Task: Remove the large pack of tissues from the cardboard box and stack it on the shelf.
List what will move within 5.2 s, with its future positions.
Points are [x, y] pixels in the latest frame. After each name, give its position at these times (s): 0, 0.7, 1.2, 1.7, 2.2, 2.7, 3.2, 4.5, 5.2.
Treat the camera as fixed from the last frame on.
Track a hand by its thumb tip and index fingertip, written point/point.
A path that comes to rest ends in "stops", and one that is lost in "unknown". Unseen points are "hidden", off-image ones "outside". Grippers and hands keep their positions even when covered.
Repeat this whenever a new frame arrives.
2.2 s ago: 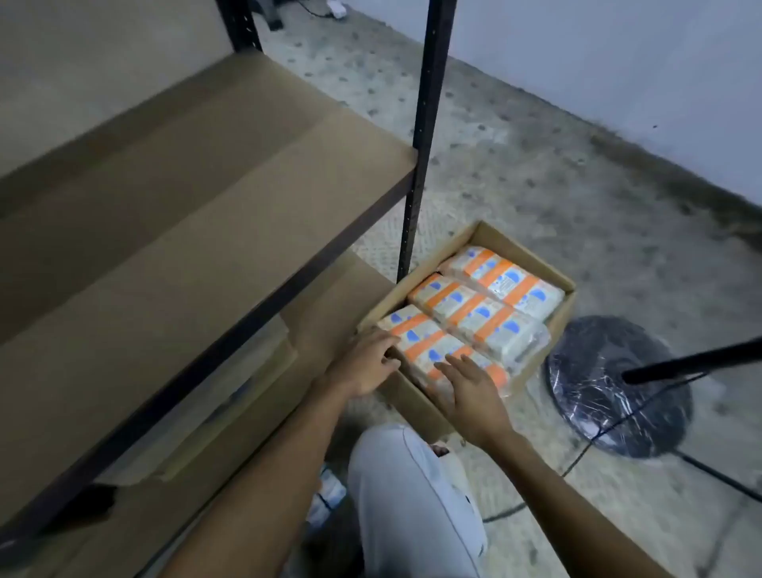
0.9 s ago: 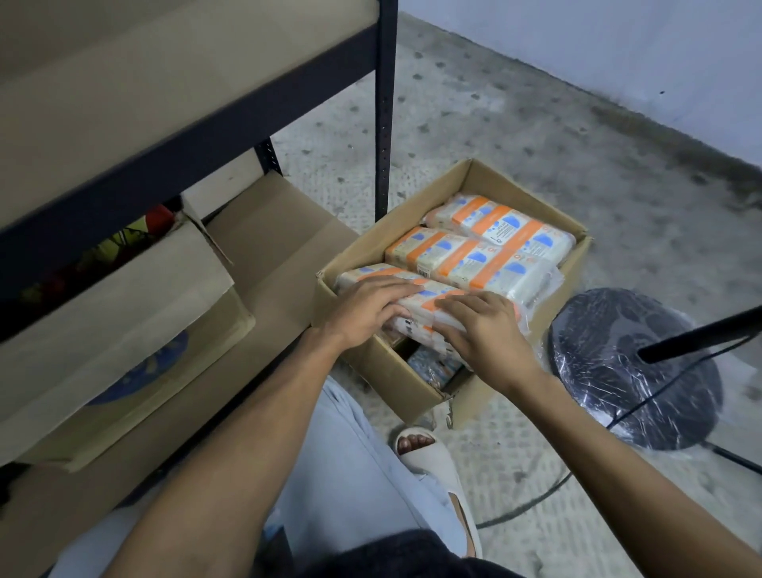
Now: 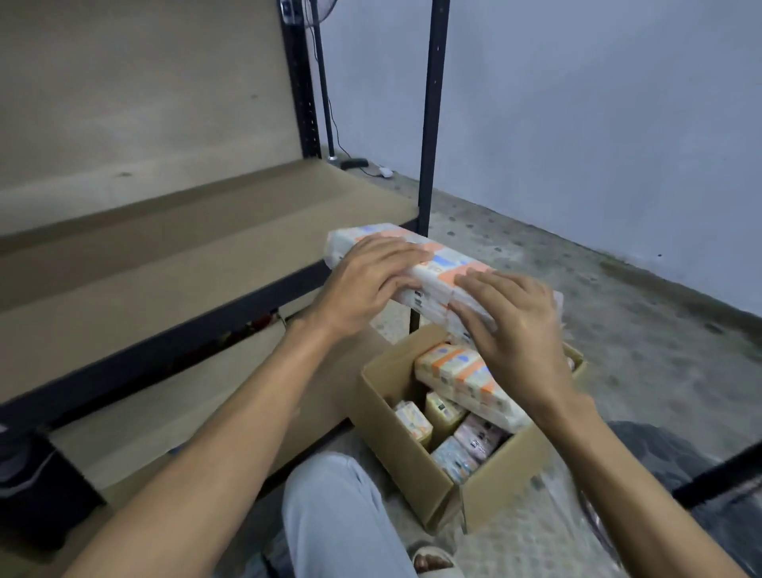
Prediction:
large white tissue pack with orange stripes and orange end: [438, 277] [378, 220] [325, 210] [305, 203] [323, 187] [324, 168] stops
large white tissue pack with orange stripes: [467, 381] [467, 381] [467, 381] [467, 381] [467, 381] [467, 381] [467, 381] [467, 381] [485, 371]
left hand: [411, 273]/[423, 252] [342, 208]/[353, 189] [290, 228]/[272, 190] [286, 235]/[253, 201] [291, 223]/[275, 215] [292, 218]/[277, 209] [292, 217]/[278, 206] [352, 238]/[352, 219] [459, 360]/[460, 342]
right hand: [459, 303]/[460, 279] [380, 223]/[381, 204] [305, 221]/[317, 219] [320, 241]/[323, 199] [329, 214]/[333, 180] [328, 191]/[333, 163] [326, 186]/[330, 159] [371, 239]/[372, 223] [482, 381]/[485, 363]

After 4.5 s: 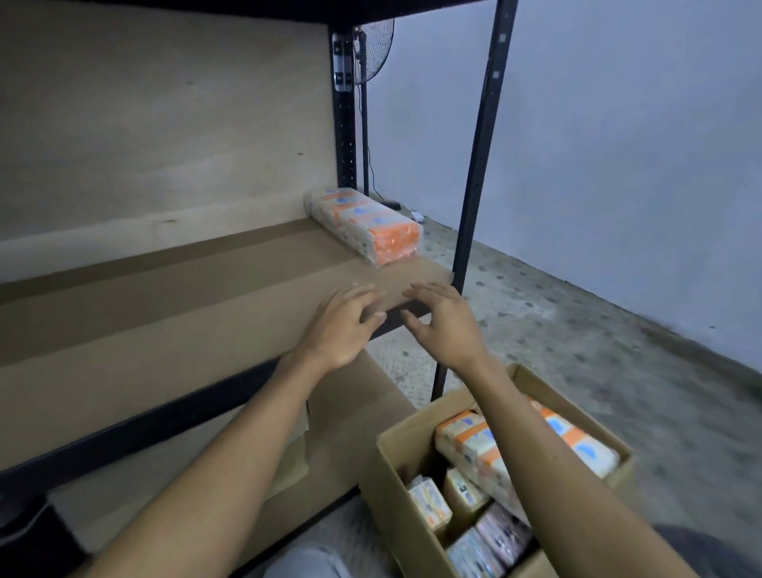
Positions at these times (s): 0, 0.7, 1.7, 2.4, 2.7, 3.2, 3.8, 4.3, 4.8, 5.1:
large white tissue pack with orange stripes: [479, 453] [520, 461] [508, 459] [511, 439] [530, 416] [508, 331] [369, 291] [343, 263] [330, 263] [333, 262]
left hand: [383, 309]/[385, 287] [490, 448]/[491, 425] [491, 469]/[501, 437] [502, 447]/[500, 414] [506, 418]/[512, 380] [473, 340]/[482, 290] [350, 309]/[355, 268] [309, 291]/[273, 257] [309, 295]/[290, 278] [310, 296]/[291, 280]
right hand: [403, 311]/[405, 292] [515, 477]/[519, 453] [512, 493]/[518, 463] [521, 473]/[527, 439] [542, 450]/[549, 415] [519, 375]/[529, 337] [373, 326]/[378, 301] [329, 287]/[339, 265] [322, 303]/[342, 259] [331, 303]/[337, 263]

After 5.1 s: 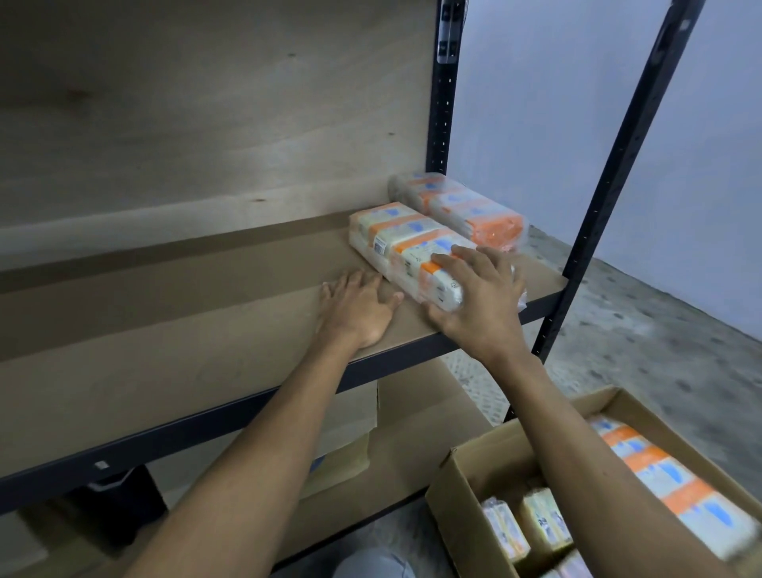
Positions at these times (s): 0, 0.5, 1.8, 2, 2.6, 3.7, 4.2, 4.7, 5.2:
large white tissue pack with orange stripes: [431, 255] [428, 245] [453, 180] [452, 179] [451, 180] [453, 178] stops
left hand: [399, 290]/[378, 271] [399, 289]/[378, 272] [400, 286]/[380, 268] [401, 286]/[382, 268] [402, 286]/[383, 268] [399, 286]/[380, 268] [444, 317]/[433, 292] [594, 440]/[590, 398] [624, 497]/[620, 455]
right hand: [426, 301]/[437, 258] [425, 269]/[438, 243] [467, 183]/[475, 171] [464, 178]/[471, 168] [460, 180]/[467, 172] [476, 190]/[480, 173] [501, 266]/[499, 243] [612, 445]/[613, 421] [652, 514]/[664, 484]

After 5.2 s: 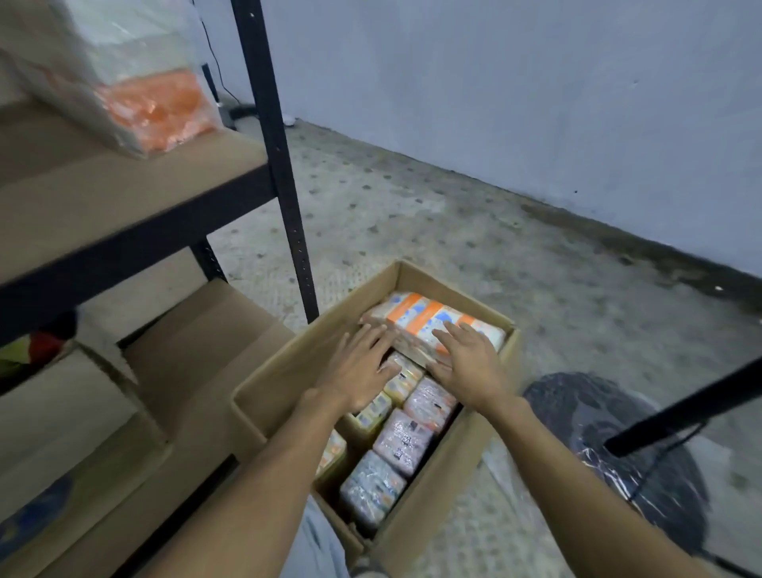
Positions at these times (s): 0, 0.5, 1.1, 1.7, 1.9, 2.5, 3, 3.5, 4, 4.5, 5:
large white tissue pack with orange stripes, loose wrap: [435, 324] [432, 317] [428, 320] [409, 332] [379, 326] outside outside outside outside outside outside
left hand: [400, 359]/[396, 323] [420, 346]/[417, 306] [419, 332]/[418, 309] [395, 326]/[392, 289] [364, 308]/[360, 257] [58, 208]/[70, 112] outside outside outside stops
right hand: [427, 362]/[436, 331] [429, 365]/[440, 312] [432, 347]/[437, 317] [413, 346]/[421, 310] [392, 333]/[400, 283] [126, 244]/[149, 161] outside outside outside outside outside

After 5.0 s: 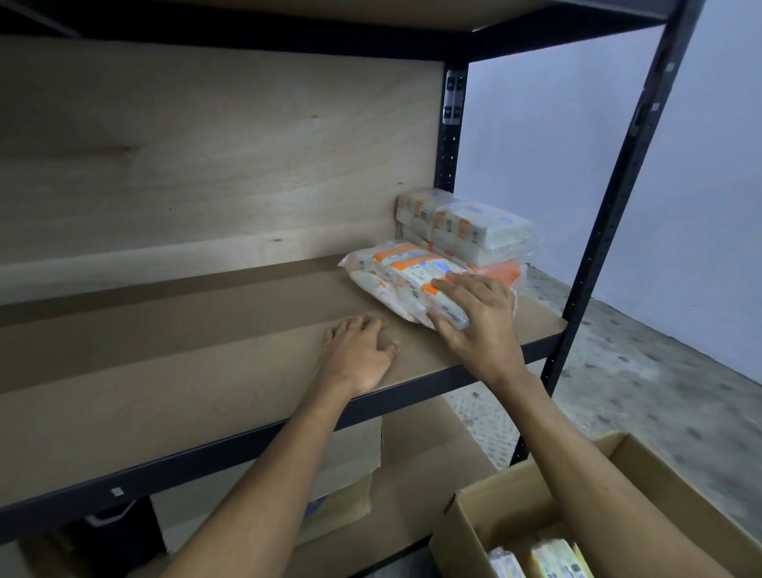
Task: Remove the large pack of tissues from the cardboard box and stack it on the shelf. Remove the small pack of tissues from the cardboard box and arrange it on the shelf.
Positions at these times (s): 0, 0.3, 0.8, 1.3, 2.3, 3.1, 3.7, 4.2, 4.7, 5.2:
large white tissue pack with orange stripes, loose wrap: [423, 285] [446, 243] [481, 187] [463, 192] [455, 192] [466, 188] stops
left hand: [397, 338]/[385, 320] [396, 333]/[385, 313] [411, 317]/[398, 300] [410, 317]/[399, 299] [411, 317]/[399, 301] [411, 318]/[398, 300] [521, 412]/[511, 364] [571, 550]/[542, 509] [538, 556]/[508, 531] outside/[506, 547]
right hand: [433, 312]/[436, 284] [457, 271]/[462, 243] [489, 202]/[492, 180] [469, 197]/[473, 175] [455, 203]/[462, 176] [481, 231]/[479, 202] [536, 411]/[536, 378] [580, 558]/[584, 532] [547, 560]/[551, 529] [535, 568]/[545, 527]

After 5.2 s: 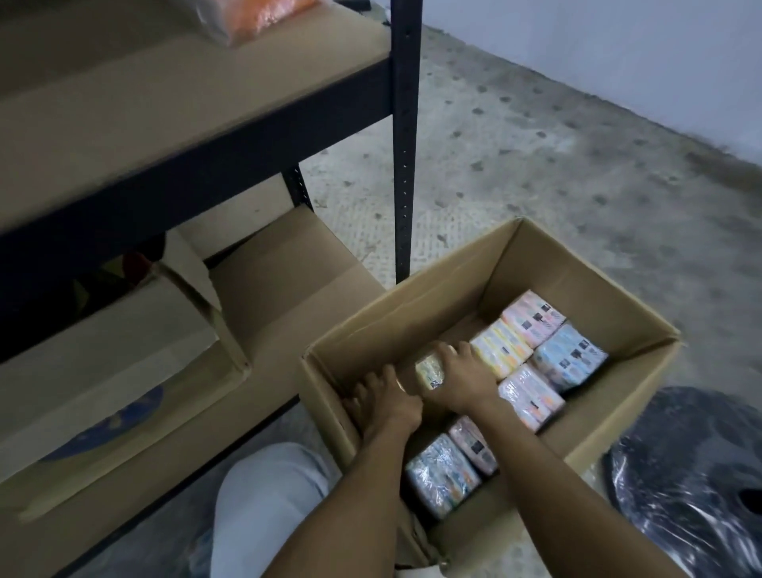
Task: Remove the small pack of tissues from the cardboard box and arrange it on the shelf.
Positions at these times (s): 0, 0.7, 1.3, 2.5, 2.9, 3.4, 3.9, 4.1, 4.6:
small yellow tissue pack with orange dots: [398, 387] [400, 381] [398, 411] hidden hidden hidden hidden hidden outside
small yellow-green tissue pack with orange dots: [433, 373] [445, 372] [474, 383] hidden hidden outside outside outside outside
left hand: [416, 394]/[392, 371] [419, 385]/[404, 371] [418, 383]/[400, 348] unknown
right hand: [417, 385]/[432, 341] [431, 392]/[441, 348] [460, 407]/[497, 337] unknown

